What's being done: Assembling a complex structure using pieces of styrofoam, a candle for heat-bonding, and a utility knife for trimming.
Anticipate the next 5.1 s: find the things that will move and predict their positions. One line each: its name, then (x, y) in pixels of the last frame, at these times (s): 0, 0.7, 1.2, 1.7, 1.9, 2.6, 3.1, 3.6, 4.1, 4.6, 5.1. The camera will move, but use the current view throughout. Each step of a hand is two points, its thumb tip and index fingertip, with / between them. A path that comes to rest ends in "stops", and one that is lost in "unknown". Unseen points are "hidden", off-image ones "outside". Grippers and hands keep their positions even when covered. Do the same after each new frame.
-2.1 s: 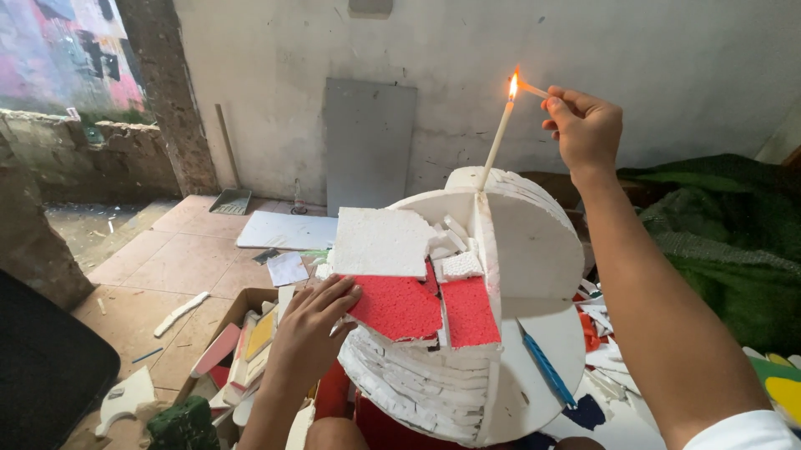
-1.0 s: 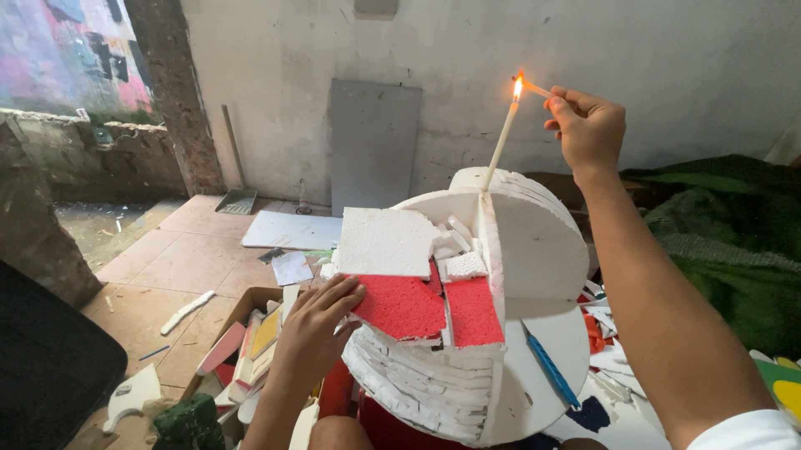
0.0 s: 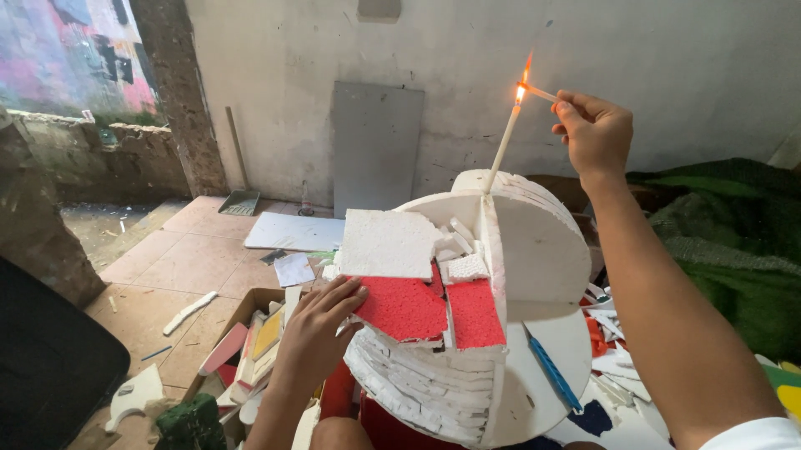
translucent glue stick: (542, 93) (546, 90) (564, 188) outside (558, 390) (491, 352) (474, 346) (465, 348) (460, 343) (473, 341) (497, 301)
left hand: (362, 326)/(367, 292) (361, 327)/(366, 292) (364, 334)/(366, 291) (399, 355)/(392, 317) (415, 356)/(403, 307) (434, 346)/(422, 304) (429, 340)/(428, 308) (426, 340)/(427, 309) (426, 341)/(433, 313) (428, 357)/(435, 317) (424, 361)/(434, 316)
right hand: (564, 107)/(560, 96) (571, 107)/(566, 95) (605, 197)/(588, 197) outside (608, 413)/(600, 393) (516, 373)/(513, 360) (494, 364)/(492, 347) (482, 362)/(482, 346) (473, 354)/(479, 344) (488, 351)/(491, 345) (523, 312)/(520, 302)

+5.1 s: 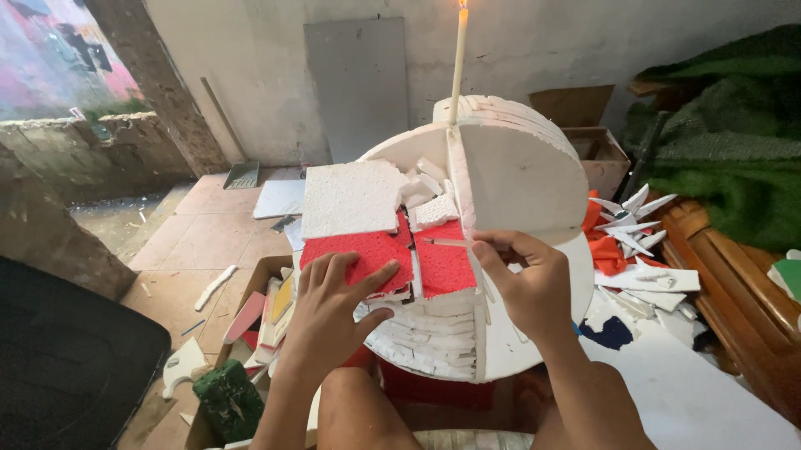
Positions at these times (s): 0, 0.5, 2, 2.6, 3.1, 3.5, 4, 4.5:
translucent glue stick: (451, 243) (462, 235) (447, 227) (438, 235) (435, 236) (434, 234) (445, 212) (457, 208)
left hand: (391, 313)/(394, 267) (408, 316)/(400, 265) (418, 268)/(388, 246) (412, 267)/(387, 251) (415, 263)/(393, 246) (426, 272)/(394, 254) (424, 272)/(392, 251) (434, 276)/(391, 246)
right hand: (478, 251)/(477, 239) (488, 245)/(487, 233) (460, 230)/(452, 225) (451, 236)/(441, 233) (450, 239)/(442, 236) (450, 236)/(439, 232) (464, 219)/(455, 208) (474, 225)/(471, 211)

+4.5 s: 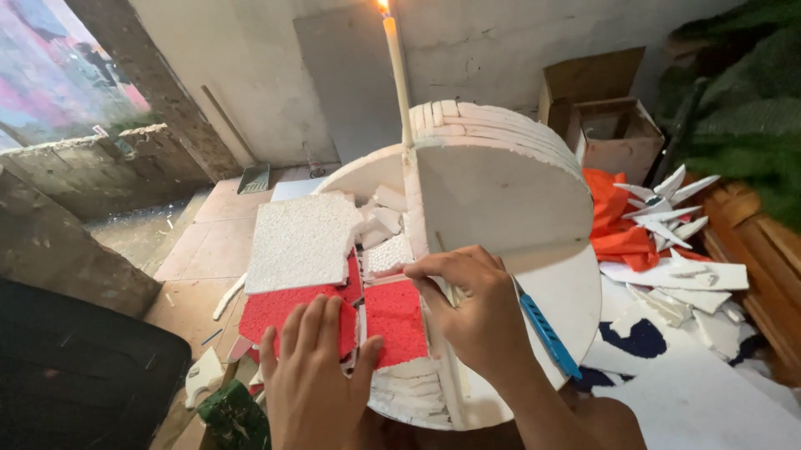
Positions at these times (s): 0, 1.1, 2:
translucent glue stick: (392, 271) (549, 324) (570, 342)
left hand: (381, 339)/(334, 304) (355, 335)/(314, 294) (373, 343)/(313, 291)
right hand: (414, 290)/(407, 275) (573, 346)/(576, 336) (600, 363)/(602, 354)

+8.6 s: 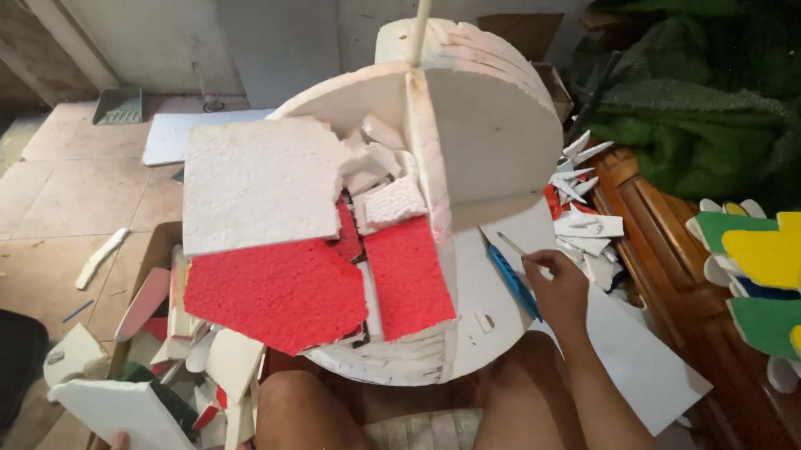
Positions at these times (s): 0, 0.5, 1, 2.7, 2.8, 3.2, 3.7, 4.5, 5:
translucent glue stick: (512, 245) (513, 242) hidden (541, 294) stops
blue utility knife: (509, 278) (509, 278) (521, 276) hidden outside (509, 319) (575, 440) stops
angular white styrofoam sheet: (123, 415) hidden hidden (373, 429) (379, 430) (415, 437) (429, 429) outside outside
small white styrofoam shard: hidden hidden hidden hidden hidden hidden hidden (536, 367) (527, 275)
right hand: (524, 265)/(530, 262) (522, 261)/(524, 255) (537, 310)/(529, 297) unknown

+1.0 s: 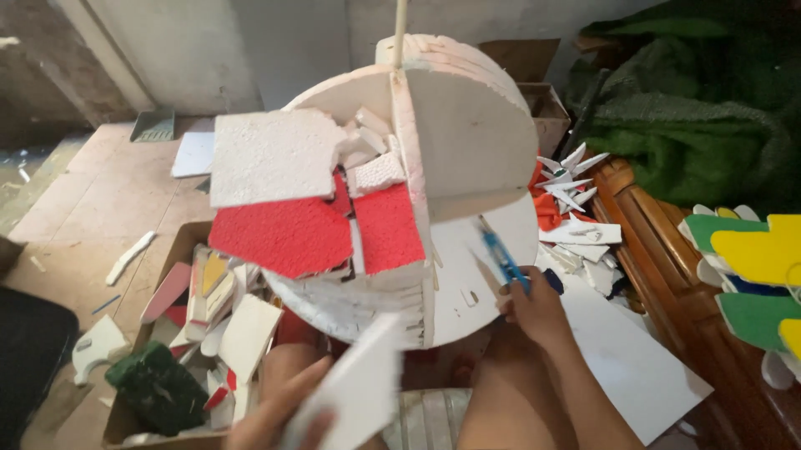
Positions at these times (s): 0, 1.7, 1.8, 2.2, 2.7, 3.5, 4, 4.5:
blue utility knife: (503, 259) hidden (530, 435) (481, 283) (479, 309) stops
angular white styrofoam sheet: hidden (353, 352) (359, 355) (391, 369) (408, 373) (391, 395) (391, 409) (430, 429)
small white styrofoam shard: hidden hidden hidden hidden hidden (497, 318) (505, 255) (516, 262)

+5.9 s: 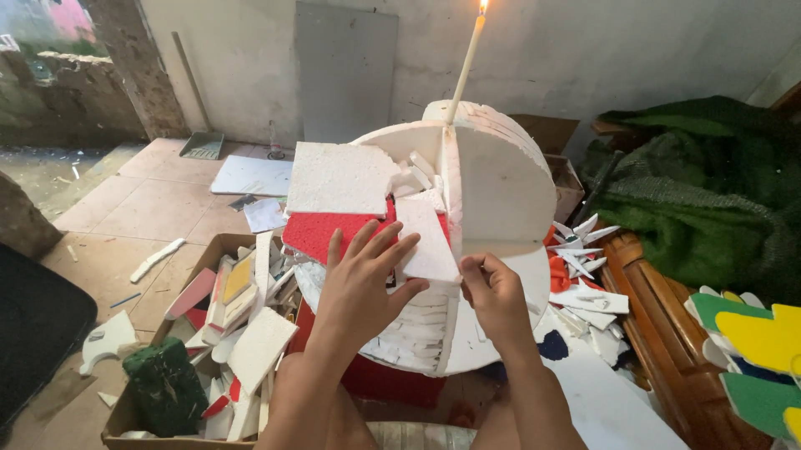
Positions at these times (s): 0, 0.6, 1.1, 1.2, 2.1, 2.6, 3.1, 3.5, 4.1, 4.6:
angular white styrofoam sheet: (425, 243) (426, 238) (436, 235) (437, 237) (430, 231) (432, 235) (433, 235) (435, 231) (440, 233) (439, 236)
left hand: (425, 287)/(417, 236) (421, 278)/(429, 249) (426, 284)/(439, 259) (426, 286)/(442, 264) (473, 290)/(431, 241) (452, 282)/(434, 245) (453, 281)/(437, 243) (445, 290)/(439, 243) (423, 302)/(407, 228) (437, 287)/(437, 252)
right hand: (465, 255)/(456, 273) (481, 281)/(466, 286) (484, 304)/(473, 305) (486, 307)/(473, 307) (489, 342)/(473, 347) (494, 358)/(480, 363) (494, 364)/(477, 368) (496, 370)/(479, 375) (504, 377)/(488, 382) (503, 383)/(489, 388)

